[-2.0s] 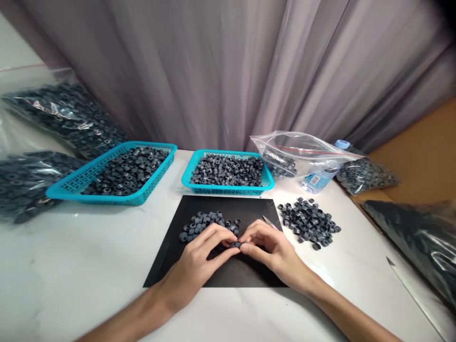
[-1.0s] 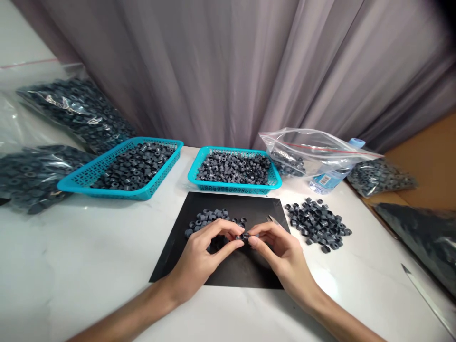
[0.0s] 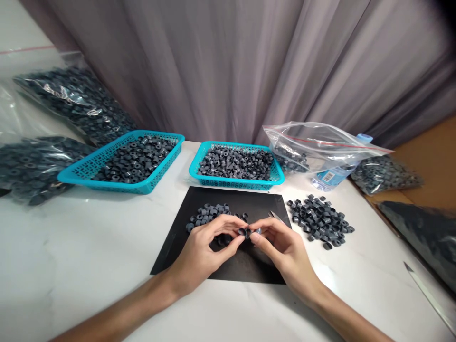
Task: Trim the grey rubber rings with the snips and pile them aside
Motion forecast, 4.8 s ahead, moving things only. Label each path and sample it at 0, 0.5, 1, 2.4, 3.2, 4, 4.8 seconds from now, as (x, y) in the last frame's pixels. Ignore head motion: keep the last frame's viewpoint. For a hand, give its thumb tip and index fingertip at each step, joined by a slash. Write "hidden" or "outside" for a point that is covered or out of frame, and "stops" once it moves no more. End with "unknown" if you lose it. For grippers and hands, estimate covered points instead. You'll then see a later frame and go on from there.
grey rubber ring: (242, 232) (241, 236) (243, 234) (243, 232) (241, 237) (234, 241) (221, 286)
left hand: (241, 240)/(244, 229) (243, 244)/(246, 234) (242, 240)/(244, 232) (243, 227)/(251, 228) (241, 232)/(252, 235) (237, 227)/(244, 230) (245, 234)/(257, 259)
right hand: (254, 237)/(251, 231) (253, 240)/(250, 232) (261, 230)/(254, 228) (260, 239)/(254, 235) (254, 247)/(249, 230) (253, 247)/(248, 229) (240, 267)/(235, 253)

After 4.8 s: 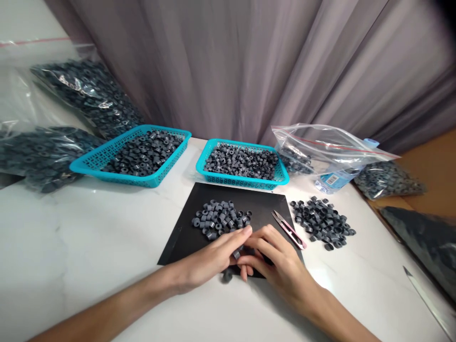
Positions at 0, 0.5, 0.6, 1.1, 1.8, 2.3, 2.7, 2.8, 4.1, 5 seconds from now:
grey rubber ring: (227, 276) (211, 302) (211, 302) hidden hidden hidden hidden hidden hidden hidden
grey rubber ring: hidden hidden hidden (255, 231) (251, 232) (249, 232) (311, 124) (308, 124) hidden hidden
left hand: (251, 228)/(261, 253) (251, 228)/(257, 248) (252, 247)/(253, 253) (239, 270)/(232, 269) (247, 229)/(248, 224) (246, 235)/(240, 233) (236, 247)/(231, 246) (236, 246)/(232, 246) (240, 226)/(240, 219) (241, 218)/(247, 220)
right hand: (244, 260)/(239, 246) (250, 249)/(243, 249) (256, 244)/(251, 244) (261, 234)/(260, 235) (253, 237)/(247, 228) (255, 239)/(251, 235) (312, 137)/(309, 135) (310, 131)/(308, 131) (246, 240)/(240, 237) (262, 229)/(260, 229)

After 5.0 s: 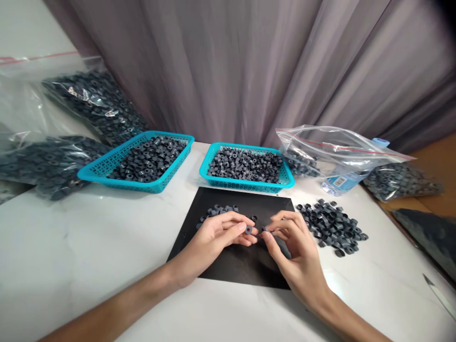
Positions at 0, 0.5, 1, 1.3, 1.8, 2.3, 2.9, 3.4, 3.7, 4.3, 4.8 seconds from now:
left hand: (247, 224)/(254, 226) (249, 226)/(255, 224) (251, 226)/(256, 221) (253, 231)/(254, 220) (254, 236)/(255, 223) (250, 226)/(253, 222) (250, 225)/(254, 225) (254, 236)/(254, 224) stops
right hand: (269, 235)/(266, 235) (267, 238)/(266, 235) (268, 236)/(265, 233) (268, 236)/(266, 232) (267, 240)/(265, 235) (266, 240)/(263, 235) (266, 238)/(263, 234) (267, 236)/(263, 233) (264, 242)/(256, 234) (262, 244)/(254, 232) (266, 235)/(260, 227)

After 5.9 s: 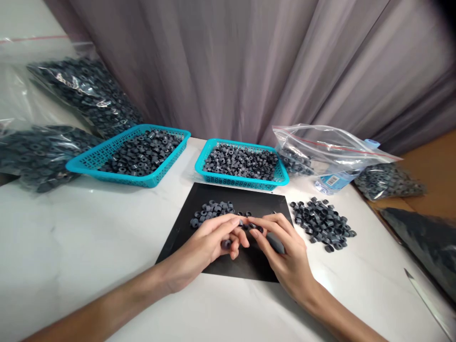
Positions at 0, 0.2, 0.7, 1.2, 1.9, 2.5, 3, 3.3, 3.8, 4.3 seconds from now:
grey rubber ring: (226, 244) hidden hidden hidden (226, 258) (225, 259) (225, 260) (224, 258) (222, 253) (223, 254)
grey rubber ring: (252, 226) (252, 226) (247, 231) (244, 245) hidden hidden (238, 241) stops
left hand: (242, 218)/(247, 231) (243, 219)/(240, 238) (244, 222)/(242, 243) (244, 232)/(246, 245) (240, 235)/(245, 244) (248, 248)/(250, 243) (240, 244)/(247, 241) (238, 225)/(247, 241) (237, 219)/(247, 238) (242, 219)/(247, 240)
right hand: (258, 233)/(249, 222) (259, 234)/(250, 221) (253, 239)/(247, 228) (246, 253)/(246, 248) (255, 239)/(245, 232) (253, 235)/(250, 236) (252, 238)/(243, 233) (250, 237)/(241, 234) (253, 232)/(242, 226) (255, 232)/(241, 225)

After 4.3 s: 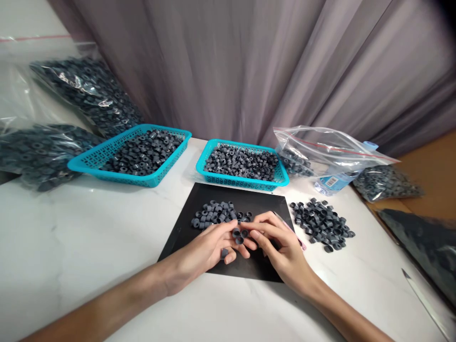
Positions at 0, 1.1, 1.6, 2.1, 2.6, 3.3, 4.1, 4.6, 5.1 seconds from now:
left hand: (244, 219)/(248, 240) (239, 224)/(242, 231) (246, 226)/(248, 238) (248, 229)/(252, 243) (247, 227)/(253, 246) (239, 230)/(236, 240) (245, 226)/(228, 245) (319, 127)/(304, 139) unknown
right hand: (256, 233)/(242, 225) (253, 245)/(242, 241) (253, 241)/(248, 243) (255, 237)/(250, 238) (253, 241)/(248, 238) (256, 232)/(257, 236) (289, 218)/(288, 220) (274, 224)/(270, 223) (271, 225)/(268, 228)

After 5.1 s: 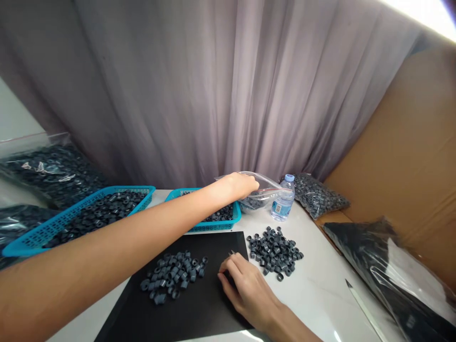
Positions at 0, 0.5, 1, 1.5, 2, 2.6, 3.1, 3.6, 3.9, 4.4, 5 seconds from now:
pink-handled thread snips: (233, 254) (233, 254) (233, 254) (233, 254) (245, 269) (232, 265) (225, 270) (223, 272) (224, 272) stops
grey rubber ring: hidden hidden (224, 265) (220, 279) (220, 277) (216, 272) (212, 268) (213, 271) (214, 273) stops
right hand: (224, 275)/(221, 279) (229, 269)/(226, 271) (232, 271)/(227, 270) (235, 272)/(234, 266) (243, 272)/(245, 266) (238, 267)/(236, 271) (236, 281)/(223, 264) (236, 280)/(222, 259) (237, 280)/(223, 260) (238, 280)/(223, 263) (239, 281)/(224, 264)

